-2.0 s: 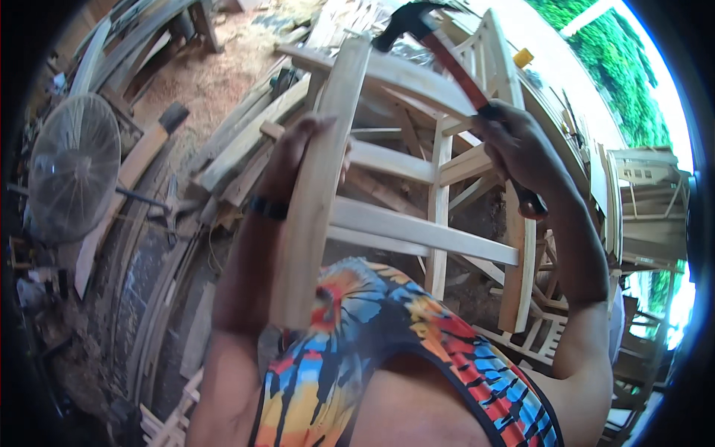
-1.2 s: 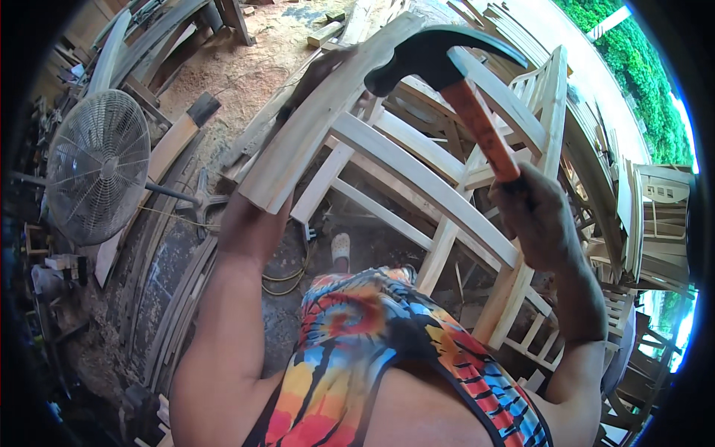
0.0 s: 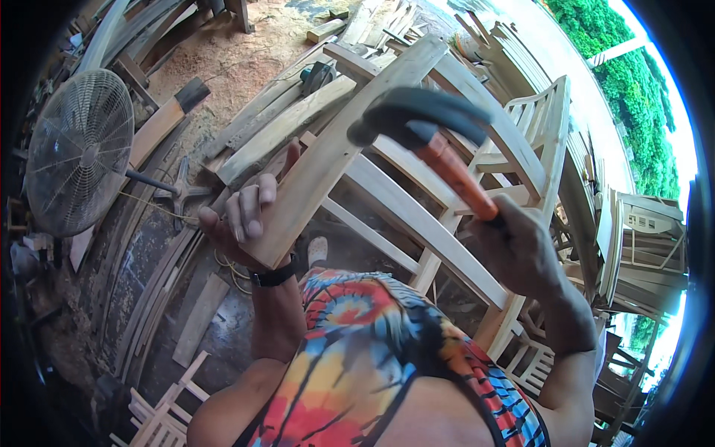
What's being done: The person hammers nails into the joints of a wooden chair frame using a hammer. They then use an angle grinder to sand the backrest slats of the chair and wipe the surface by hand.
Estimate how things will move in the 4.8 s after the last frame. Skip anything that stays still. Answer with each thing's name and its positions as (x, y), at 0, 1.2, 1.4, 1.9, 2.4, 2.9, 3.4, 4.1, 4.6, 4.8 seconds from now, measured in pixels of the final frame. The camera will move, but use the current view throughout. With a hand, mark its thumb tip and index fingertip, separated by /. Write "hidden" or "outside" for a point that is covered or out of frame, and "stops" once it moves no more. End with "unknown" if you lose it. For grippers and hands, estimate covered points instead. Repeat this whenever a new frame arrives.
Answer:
wooden chair frame with slatted back: (416, 173) (420, 182) (415, 177) (418, 177) (434, 184) (458, 175) (517, 186) (514, 259) (494, 265) (488, 266)
orange-handled claw hammer: (464, 184) (468, 188) (602, 172) (638, 185) (475, 189) (559, 220) (541, 264) (498, 300) (475, 309) (475, 312)
left hand: (202, 202)/(237, 239) (212, 188)/(240, 234) (211, 190)/(242, 240) (204, 197)/(241, 242) (213, 188)/(244, 230) (255, 164)/(323, 148) (373, 103)/(437, 158) (537, 396)/(550, 339) (503, 417)/(526, 379) (494, 432)/(524, 389)
right hand: (477, 222)/(488, 221) (487, 221)/(501, 215) (517, 214)/(523, 221) (567, 218)/(557, 223) (489, 219)/(497, 209) (541, 242)/(546, 246) (523, 273)/(519, 276) (471, 292)/(468, 294) (465, 304)/(463, 305) (464, 307)/(463, 308)

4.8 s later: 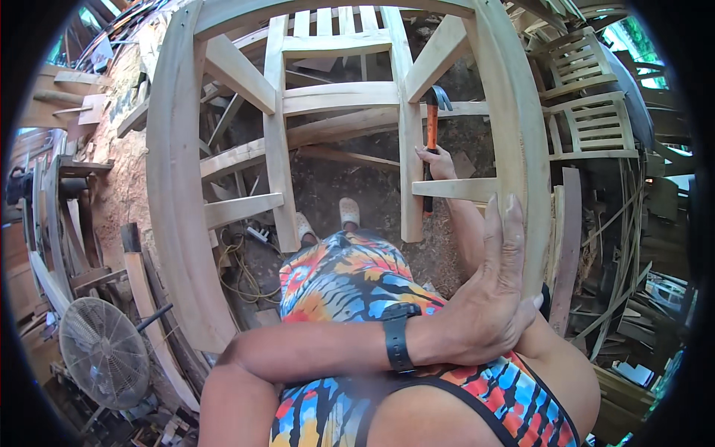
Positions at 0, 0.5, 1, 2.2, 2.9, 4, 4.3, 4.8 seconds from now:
wooden chair frame with slatted back: (341, 97) (338, 108) (345, 108) (387, 107) (374, 110) (358, 111) (360, 111) (337, 122)
orange-handled claw hammer: (431, 137) (434, 145) (520, 135) (573, 92) (635, 68) (624, 51) (565, 47) (557, 88)
left hand: (529, 292)/(510, 196) (516, 316)/(514, 223) (509, 235)/(463, 161) (513, 131)/(453, 69) (516, 105)/(477, 78) (513, 104)/(466, 75) (514, 102)/(468, 73) (510, 103)/(452, 92)
right hand: (414, 145)/(417, 147) (417, 153)/(419, 158) (504, 153)/(503, 155) (596, 101)/(594, 102) (615, 75)/(603, 71) (607, 71)/(602, 72) (579, 75)/(579, 75) (561, 134)/(557, 116)

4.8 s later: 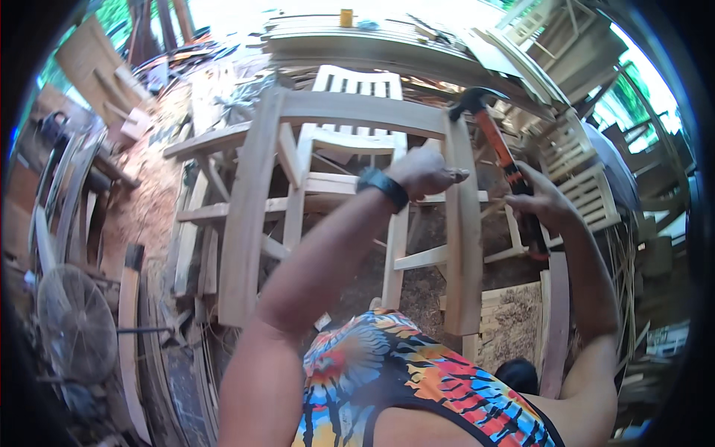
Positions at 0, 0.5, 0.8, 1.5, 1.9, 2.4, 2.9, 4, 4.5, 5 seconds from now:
wooden chair frame with slatted back: (341, 184) (346, 187) (343, 186) (339, 187) (342, 186) (342, 187) (335, 187) (382, 184) (397, 175) (366, 183)
orange-handled claw hammer: (500, 154) (403, 125) (387, 30) (353, 104) (359, 65) (358, 98) (354, 82) (476, 349) (478, 341) (484, 339)
left hand: (464, 171)/(424, 169) (286, 138)/(257, 124) (283, 148)/(258, 134) (283, 144)/(262, 131) (286, 147)/(264, 130) (287, 146)/(266, 132) (285, 143)/(258, 126) (304, 148)/(307, 146) (343, 95)/(346, 119) (265, 110)/(272, 113)
right hand: (505, 188)/(505, 178) (427, 165)/(432, 163) (385, 63)/(388, 78) (361, 107)/(376, 119) (361, 84)/(371, 97) (366, 90)/(383, 100) (359, 94)/(381, 106) (477, 326)/(478, 330) (471, 339)/(474, 341) (457, 273)/(457, 272)

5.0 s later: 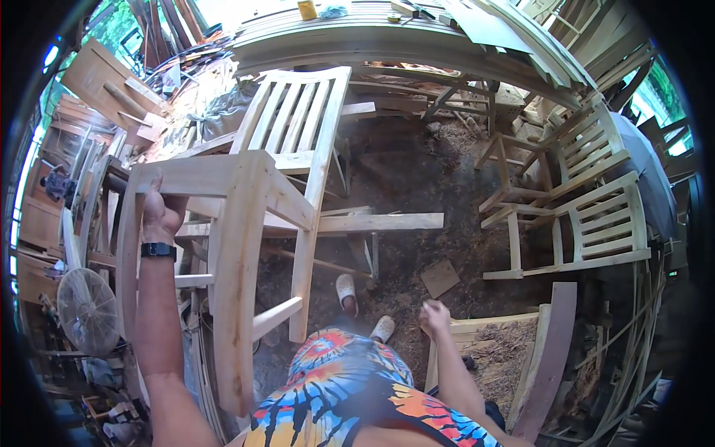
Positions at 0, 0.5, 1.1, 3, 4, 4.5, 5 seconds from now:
wooden chair frame with slatted back: (274, 212) (283, 225) (266, 232) (262, 140) (277, 180) (277, 131) (292, 205)
left hand: (156, 168)/(169, 164) (159, 176)/(173, 172) (146, 145)/(163, 143) (207, 152)/(196, 131) (327, 297)/(326, 306) (249, 270)/(244, 266) (239, 269)/(222, 252)
right hand: (421, 302)/(423, 300) (339, 141)/(349, 145) (401, 150)/(380, 164) (332, 335)/(349, 311) (417, 264)/(448, 248) (341, 285)/(348, 283) (317, 279)/(343, 273)

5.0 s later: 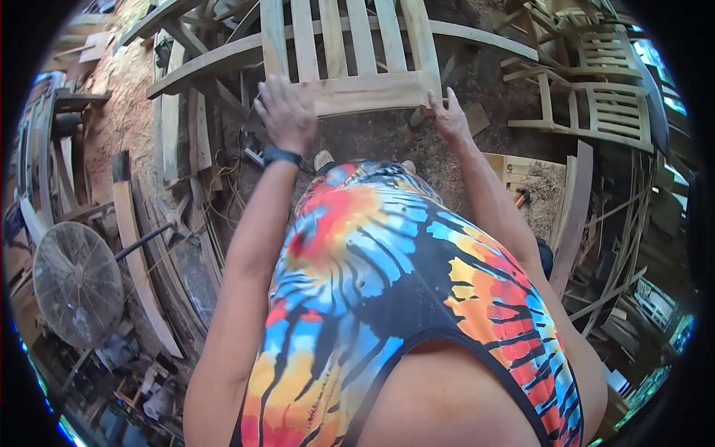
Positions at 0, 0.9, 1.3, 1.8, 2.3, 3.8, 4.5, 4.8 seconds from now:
wooden chair frame with slatted back: (341, 28) (338, 43) stops
orange and black angle grinder: hidden hidden hidden hidden hidden hidden (498, 347) (523, 294)
left hand: (308, 93)/(281, 75) (335, 132)/(323, 101) (344, 139)/(330, 108) (323, 12)/outside outside (354, 106)/(344, 79) (339, 141)/(323, 98) (293, 135)/(292, 94)
right hand: (429, 90)/(442, 89) (471, 188)/(473, 197) (477, 164)/(479, 170) (470, 153)/(470, 163) (464, 164)/(461, 176) (490, 325)/(488, 321) (501, 343)/(495, 336) (530, 288)/(522, 279)

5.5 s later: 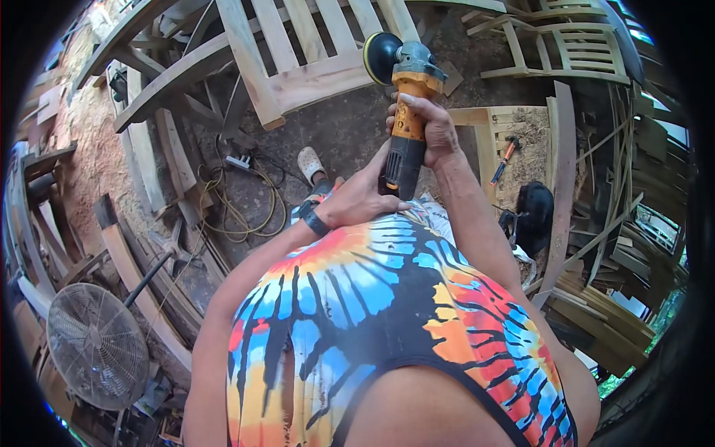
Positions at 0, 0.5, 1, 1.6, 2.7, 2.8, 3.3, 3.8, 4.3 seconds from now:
orange and black angle grinder: (410, 112) (396, 100) (380, 105) (373, 112) (379, 107) (380, 106) (372, 110) (372, 110) (378, 111)
left hand: (410, 205)/(404, 138) (396, 183)/(401, 149) (396, 90)/(392, 93) (387, 101)/(382, 101) (389, 98)/(386, 99) (391, 98)/(389, 98) (386, 100)/(381, 101) (386, 101)/(380, 105) (389, 103)/(386, 102)
right hand: (406, 95)/(396, 94) (380, 95)/(383, 92) (366, 117)/(368, 108) (364, 130)/(366, 119) (372, 125)/(374, 116) stops

